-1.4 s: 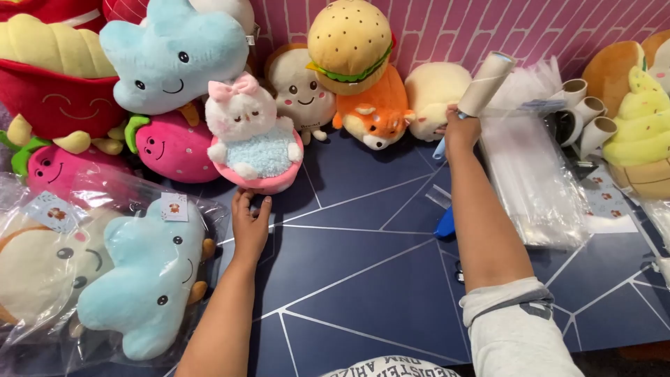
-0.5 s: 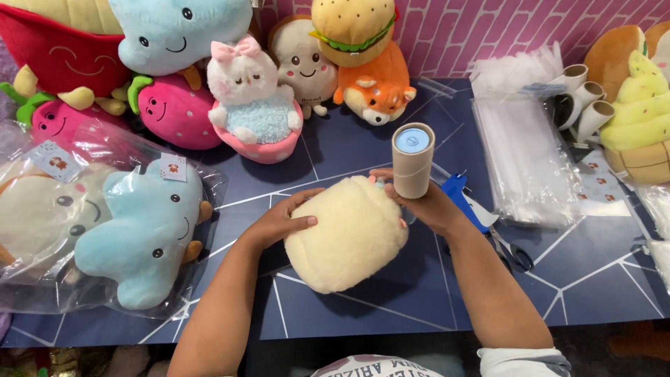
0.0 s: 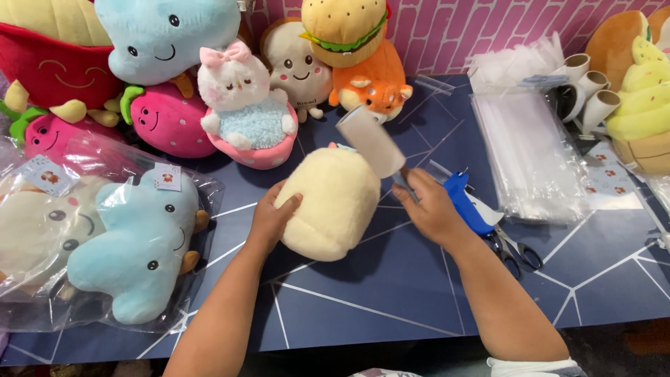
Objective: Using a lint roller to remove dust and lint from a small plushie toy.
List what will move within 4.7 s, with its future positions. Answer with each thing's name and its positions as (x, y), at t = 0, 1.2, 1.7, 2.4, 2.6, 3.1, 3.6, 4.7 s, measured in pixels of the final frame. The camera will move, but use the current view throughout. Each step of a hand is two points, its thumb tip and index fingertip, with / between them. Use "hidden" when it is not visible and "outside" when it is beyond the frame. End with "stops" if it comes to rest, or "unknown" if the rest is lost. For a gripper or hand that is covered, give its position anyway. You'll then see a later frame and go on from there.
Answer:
cream sheep plushie with blue flower: (328, 202) (313, 202) (317, 204) (309, 206) (302, 218) (311, 202) (307, 201) (301, 196)
lint roller with blue handle: (372, 142) (363, 160) (365, 158) (361, 164) (355, 178) (365, 159) (338, 186) (324, 217)
left hand: (303, 195)/(294, 182) (277, 196)/(279, 168) (289, 191)/(291, 170) (288, 192)/(287, 170) (279, 193)/(276, 171) (286, 212)/(287, 166) (277, 190)/(295, 196) (265, 202)/(262, 179)
right hand: (393, 184)/(395, 187) (385, 193)/(385, 195) (388, 189)/(388, 193) (380, 197)/(374, 193) (375, 201)/(369, 204) (379, 192)/(370, 205) (363, 211)/(365, 208) (354, 233)/(357, 230)

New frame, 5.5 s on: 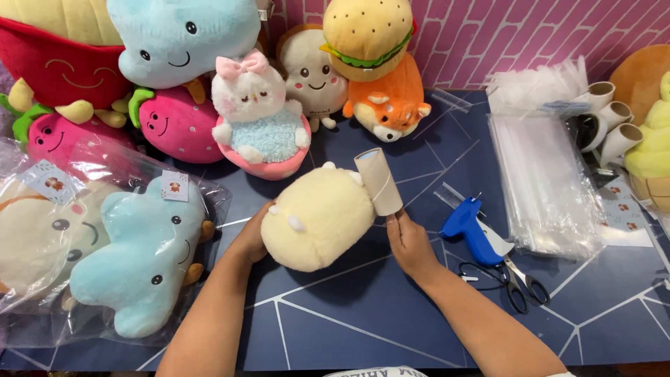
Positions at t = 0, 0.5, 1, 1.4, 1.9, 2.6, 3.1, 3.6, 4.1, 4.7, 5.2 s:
cream sheep plushie with blue flower: (317, 218) (335, 216) (321, 198) (342, 184) (331, 189) (321, 211) (327, 216) (328, 217) (327, 215) (327, 211) (323, 216)
lint roller with blue handle: (379, 182) (370, 196) (382, 179) (337, 224) (377, 181) (370, 190) (372, 185) (382, 175) (349, 216) (331, 244) (356, 207)
left hand: (281, 204)/(291, 194) (324, 258)/(311, 195) (282, 215)/(283, 205) (299, 234)/(293, 178) (297, 212)/(288, 202) (281, 219)/(290, 185) (300, 211)/(304, 209) (302, 209)/(307, 213) (294, 211)/(298, 198) (286, 215)/(290, 202) (292, 215)/(297, 195)
right hand: (393, 217)/(387, 211) (384, 229)/(378, 233) (392, 214)/(387, 219) (365, 247)/(368, 245) (394, 216)/(383, 207) (387, 221)/(388, 224) (393, 219)/(391, 221) (403, 208)/(396, 210) (376, 237)/(382, 240) (363, 253)/(374, 258) (380, 231)/(383, 233)

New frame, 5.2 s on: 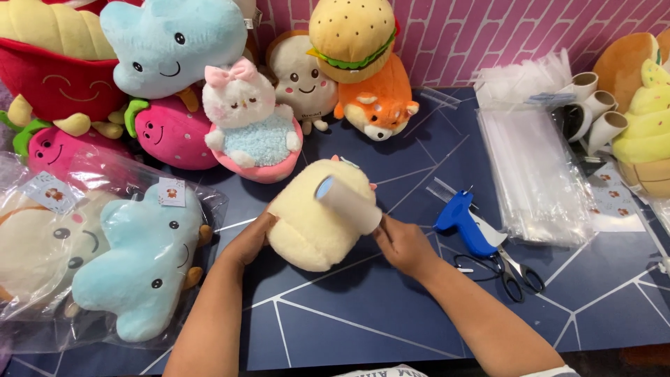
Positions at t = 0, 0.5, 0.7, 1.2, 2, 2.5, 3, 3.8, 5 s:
cream sheep plushie with blue flower: (317, 216) (319, 215) (317, 215) (316, 215) (316, 215) (331, 223) (316, 231) (318, 211) (313, 207)
lint roller with blue handle: (349, 205) (370, 175) (345, 208) (364, 182) (357, 193) (384, 170) (356, 197) (351, 200) (368, 178)
left hand: (286, 216)/(290, 197) (285, 215)/(288, 204) (283, 210)/(291, 207) (284, 209)/(291, 206) (285, 207)/(293, 215) (287, 220)/(296, 200) (288, 221)/(302, 191) (275, 201)/(283, 180) (277, 218)/(296, 203)
right hand: (373, 227)/(376, 229) (393, 205)/(392, 208) (370, 231)/(372, 228) (386, 209)/(384, 206) (379, 218)/(377, 213) (397, 202)/(389, 225) (376, 226)/(378, 219) (373, 229)/(371, 217) (383, 211)/(381, 205)

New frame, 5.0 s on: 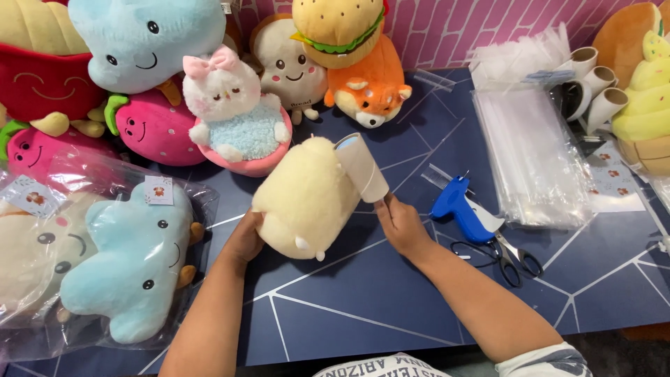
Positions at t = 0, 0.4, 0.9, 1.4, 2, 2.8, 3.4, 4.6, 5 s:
cream sheep plushie with blue flower: (307, 199) (308, 188) (308, 199) (302, 196) (312, 211) (306, 216) (309, 218) (315, 223) (318, 232)
lint roller with blue handle: (362, 168) (361, 192) (334, 225) (311, 255) (358, 174) (326, 247) (318, 263) (327, 245) (360, 172)
left hand: (270, 212)/(289, 195) (296, 233)/(270, 172) (299, 253)/(267, 172) (299, 241)/(263, 168) (297, 229)/(279, 195) (281, 234)/(280, 176) (279, 238)/(287, 183) (298, 252)/(298, 186) (288, 204)/(283, 183)
right hand: (378, 201)/(376, 195) (377, 213)/(379, 224) (362, 236)/(373, 238) (347, 257)/(358, 247) (375, 202)/(376, 226) (353, 249)/(368, 250) (352, 260)/(363, 257) (364, 247)/(376, 247) (383, 199)/(391, 213)

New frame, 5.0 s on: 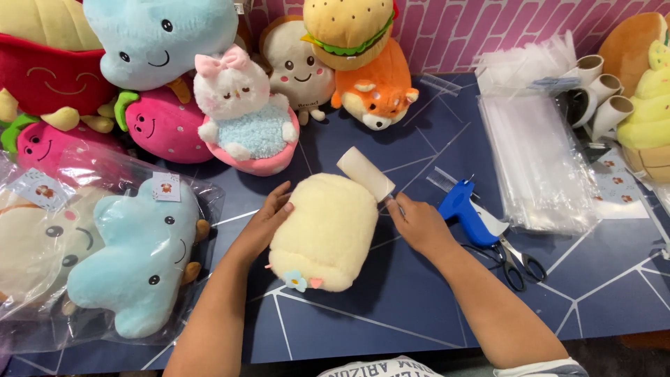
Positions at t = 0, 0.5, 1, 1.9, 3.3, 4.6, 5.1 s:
cream sheep plushie with blue flower: (323, 232) (313, 266) (315, 267) (311, 268) (326, 228) (316, 260) (321, 258)
lint roller with blue handle: (366, 174) (328, 246) (343, 207) (333, 213) (362, 167) (355, 230) (359, 195)
left hand: (294, 203)/(290, 183) (298, 213)/(306, 191) (300, 212)/(312, 195) (298, 212)/(308, 198) (289, 224)/(282, 177) (291, 197)/(310, 195) (304, 208)/(315, 199)
right hand: (389, 201)/(396, 216) (359, 255)/(379, 256) (376, 229)/(394, 231) (369, 235)/(376, 223) (361, 222)/(369, 213) (391, 224)/(390, 237) (401, 195)/(403, 218)

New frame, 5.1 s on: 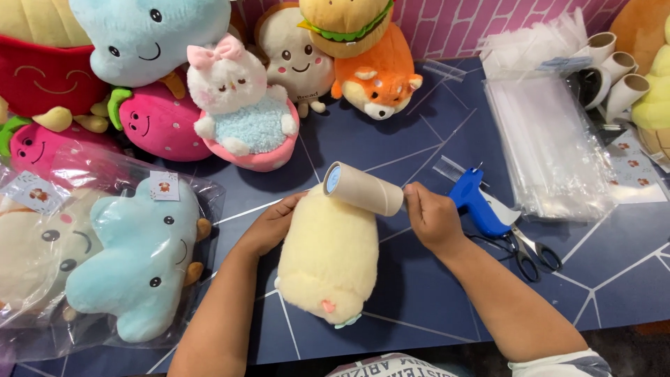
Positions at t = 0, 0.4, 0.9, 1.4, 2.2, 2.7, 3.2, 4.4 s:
cream sheep plushie with blue flower: (328, 256) (312, 237) (299, 232) (298, 234) (309, 234) (315, 224) (325, 216) (317, 237)
lint roller with blue handle: (364, 190) (341, 266) (327, 276) (324, 276) (353, 190) (359, 183) (363, 179) (364, 242)
left hand: (308, 205)/(318, 195) (295, 200)/(306, 199) (289, 196)/(299, 195) (267, 235)/(276, 232) (279, 192)/(288, 191) (272, 189)/(280, 188) (283, 189)/(270, 169) (292, 200)/(287, 180)
right hand: (409, 188)/(411, 212) (379, 227)/(387, 245) (366, 239)/(369, 255) (364, 242)/(369, 257) (392, 194)/(391, 216) (397, 189)/(398, 208) (398, 183)/(398, 209) (395, 203)/(412, 225)

